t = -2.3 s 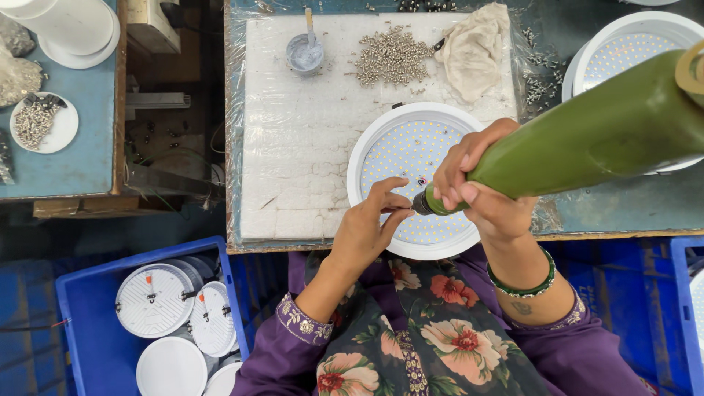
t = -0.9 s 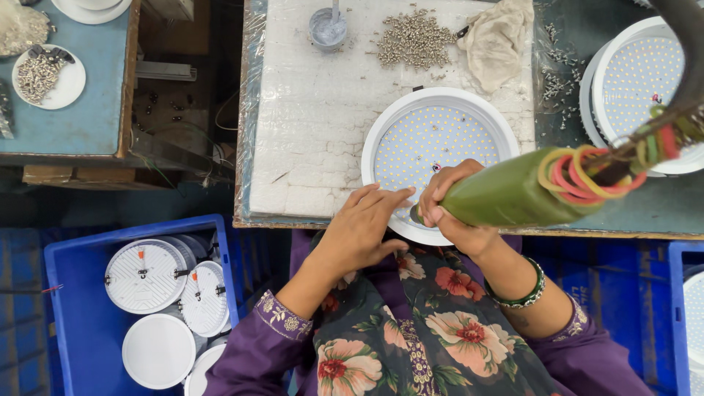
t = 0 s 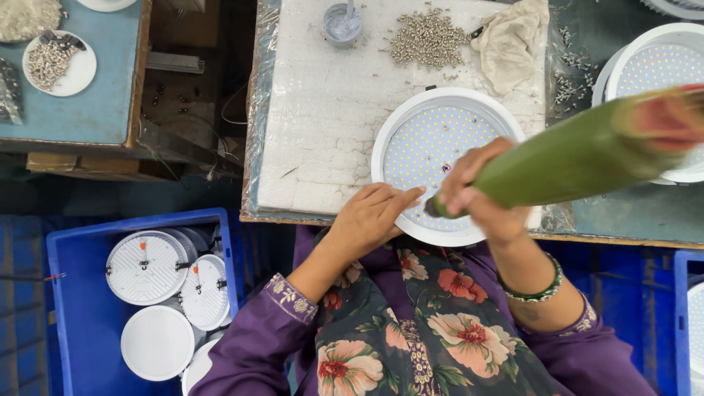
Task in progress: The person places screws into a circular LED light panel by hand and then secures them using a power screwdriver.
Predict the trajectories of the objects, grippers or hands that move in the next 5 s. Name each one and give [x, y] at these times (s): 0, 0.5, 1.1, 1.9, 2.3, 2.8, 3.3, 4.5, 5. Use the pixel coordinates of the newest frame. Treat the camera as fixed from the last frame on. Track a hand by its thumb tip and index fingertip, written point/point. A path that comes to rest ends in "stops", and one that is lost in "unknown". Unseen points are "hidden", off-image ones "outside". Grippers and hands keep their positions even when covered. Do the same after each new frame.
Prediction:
green power screwdriver: [567, 157] [662, 106] outside outside outside outside [680, 169] [659, 179] [652, 164]
small silver screw: hidden hidden hidden hidden [486, 164] [490, 184] [503, 186] hidden hidden
left hand: [410, 223]/[421, 189] [419, 146]/[420, 134] [443, 125]/[452, 116] [459, 116]/[457, 110] [480, 166]/[483, 155] [487, 187]/[489, 152] [494, 190]/[516, 157] [496, 186]/[514, 163] [497, 181]/[511, 159]
right hand: [459, 192]/[474, 172] [568, 126]/[583, 119] [589, 129]/[606, 116] [574, 145]/[591, 129] [577, 144]/[601, 123] [575, 151]/[594, 135] [565, 169]/[589, 156] [557, 174]/[580, 163] [551, 166]/[573, 154]

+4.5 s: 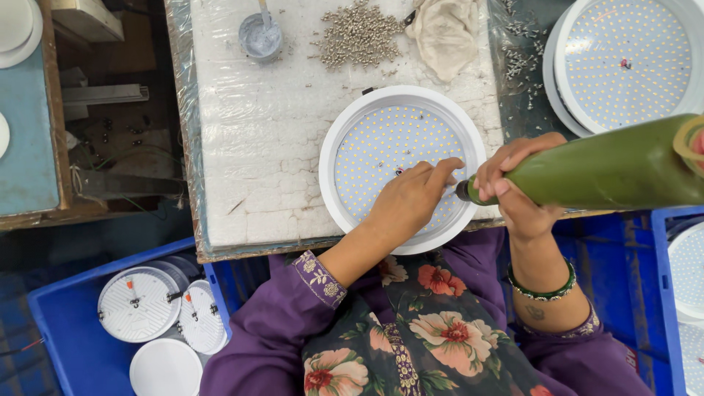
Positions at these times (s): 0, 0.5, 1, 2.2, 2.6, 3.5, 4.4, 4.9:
green power screwdriver: [594, 171] [586, 154] [597, 129] [553, 121] [543, 125] [417, 73] [365, 68] [377, 84]
small silver screw: hidden hidden hidden [389, 184] [390, 187] [337, 153] hidden hidden
left hand: [445, 188]/[457, 164] [446, 183]/[454, 159] [320, 85]/[308, 69] [383, 188]/[375, 169] [383, 189]/[370, 165] [337, 156]/[331, 127] [328, 138]/[324, 139] [326, 137]/[325, 142]
right hand: [494, 176]/[515, 161] [488, 167]/[508, 152] [494, 166]/[508, 152] [451, 155]/[464, 133] [455, 157]/[464, 137] [352, 116]/[359, 97] [314, 121]/[320, 100] [319, 130]/[328, 110]

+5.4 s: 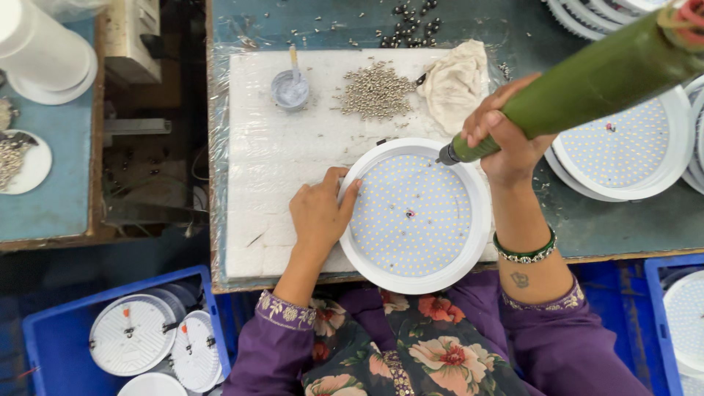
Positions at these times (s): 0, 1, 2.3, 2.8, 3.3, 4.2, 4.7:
green power screwdriver: [572, 93] [552, 103] [513, 114] [525, 108] [535, 163] [481, 182] [503, 173]
right hand: [493, 113]/[503, 103] [495, 114]/[500, 110] [468, 109]/[480, 108] [457, 119]/[480, 109] [476, 164]/[486, 157] [459, 182]/[480, 165] [489, 177]/[501, 163]

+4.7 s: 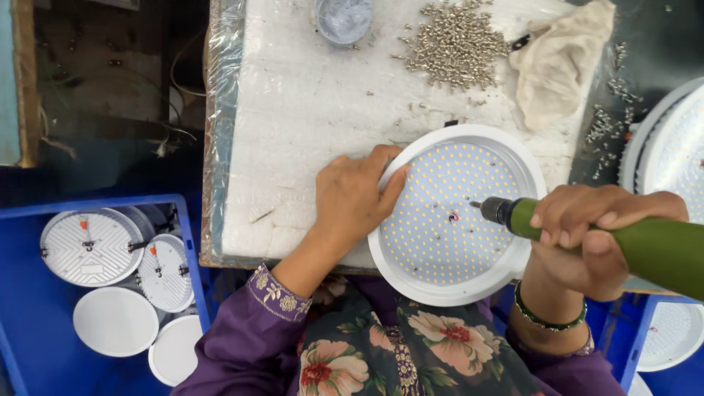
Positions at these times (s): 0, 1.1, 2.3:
green power screwdriver: [621, 242] [610, 308] [592, 257]
right hand: [601, 242]/[620, 223] [610, 316]/[620, 296] [576, 255]/[586, 234]

